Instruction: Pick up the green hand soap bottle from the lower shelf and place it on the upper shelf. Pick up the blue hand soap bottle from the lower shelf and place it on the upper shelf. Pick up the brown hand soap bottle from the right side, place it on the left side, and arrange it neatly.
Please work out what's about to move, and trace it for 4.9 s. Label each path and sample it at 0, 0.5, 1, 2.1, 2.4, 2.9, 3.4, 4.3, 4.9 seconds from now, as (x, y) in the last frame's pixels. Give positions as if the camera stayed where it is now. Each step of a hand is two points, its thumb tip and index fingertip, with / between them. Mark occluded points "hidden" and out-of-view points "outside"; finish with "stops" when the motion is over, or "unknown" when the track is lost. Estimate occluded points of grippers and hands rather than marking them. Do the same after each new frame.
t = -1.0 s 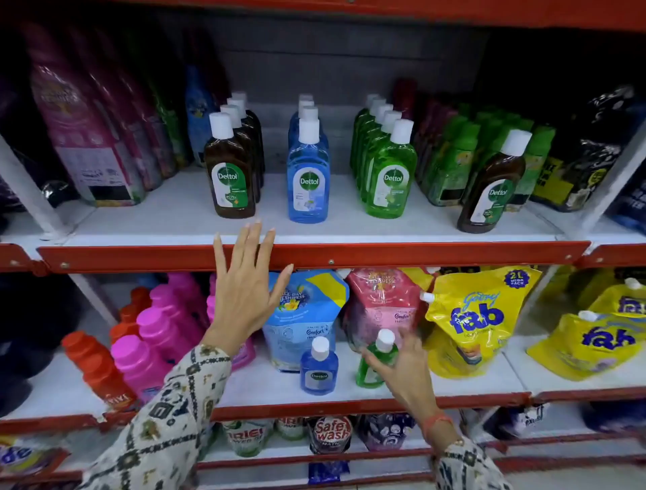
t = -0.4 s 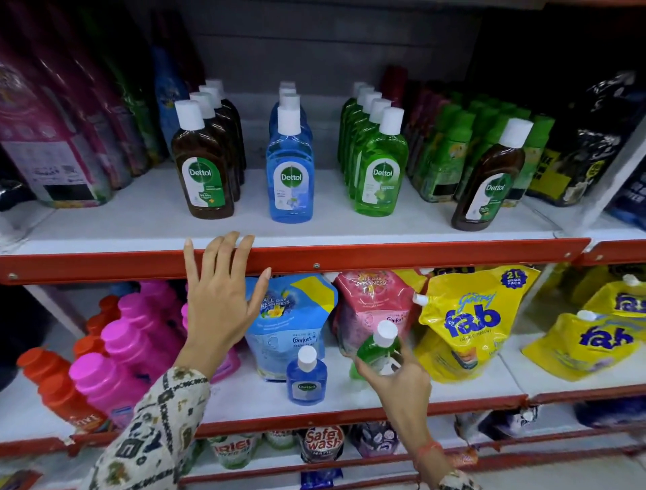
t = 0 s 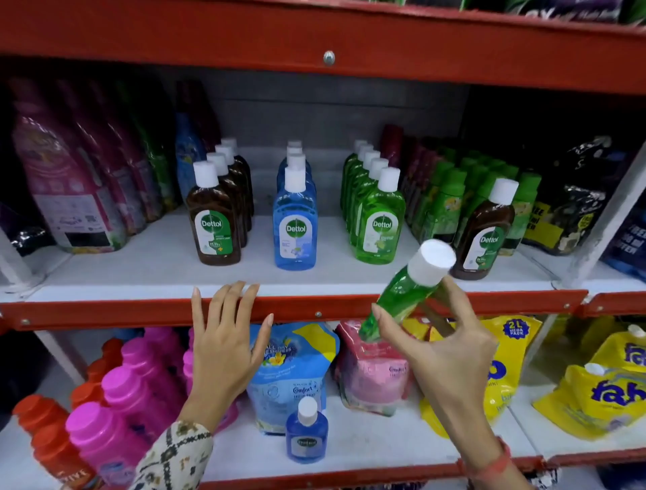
green Dettol bottle: (406, 291) (388, 248) (384, 238) stops
blue Dettol bottle: (307, 432) (307, 432) (307, 432) (307, 428) (311, 408) (301, 243) stops
brown Dettol bottle: (483, 233) (483, 233) (483, 233) (483, 233) (483, 233) (483, 233) (483, 233) (484, 230) (453, 224)
left hand: (265, 314)/(250, 287) (269, 327)/(258, 300) (264, 315)/(253, 288) (257, 318)/(250, 288) (259, 320)/(252, 285) (246, 300)/(231, 257) (245, 301)/(231, 271) (242, 291)/(227, 281) (241, 294)/(230, 283)
right hand: (377, 312)/(424, 264) (369, 241)/(402, 236) (364, 249)/(398, 236) (280, 429)/(322, 429) (279, 412)/(325, 403) (271, 252)/(346, 226) (275, 249)/(328, 228) (450, 251)/(507, 239) (425, 230)/(482, 222)

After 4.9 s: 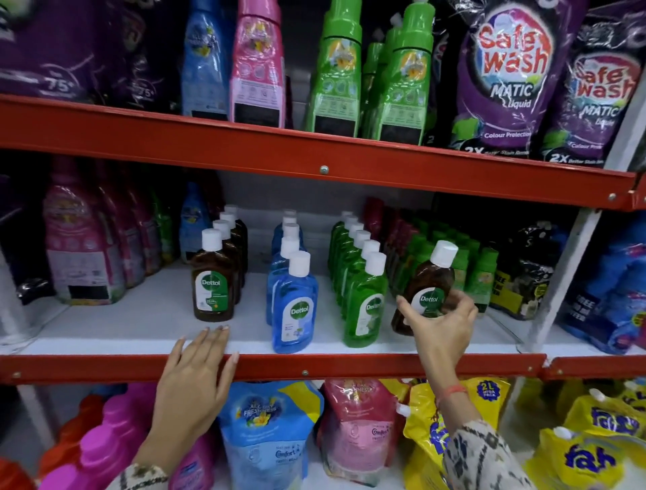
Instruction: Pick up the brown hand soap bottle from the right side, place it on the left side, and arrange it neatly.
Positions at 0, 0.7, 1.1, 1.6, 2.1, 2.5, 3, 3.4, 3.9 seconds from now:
brown Dettol bottle: (425, 292) (215, 294) (206, 298) (197, 301) stops
left hand: (234, 352)/(222, 340) (158, 359)/(161, 344) (139, 350)/(159, 312) (132, 308)/(182, 304) (171, 323)/(191, 301) (252, 306)/(274, 308) (249, 302)/(269, 307) (237, 306)/(260, 299) (350, 302)/(364, 309)
right hand: (401, 296)/(449, 291) (179, 306)/(238, 284) (168, 309)/(228, 293) (209, 296)/(211, 315) (279, 304)/(260, 319) (325, 300)/(312, 330) (313, 308)/(313, 334) (341, 305)/(323, 322) (391, 303)/(373, 317)

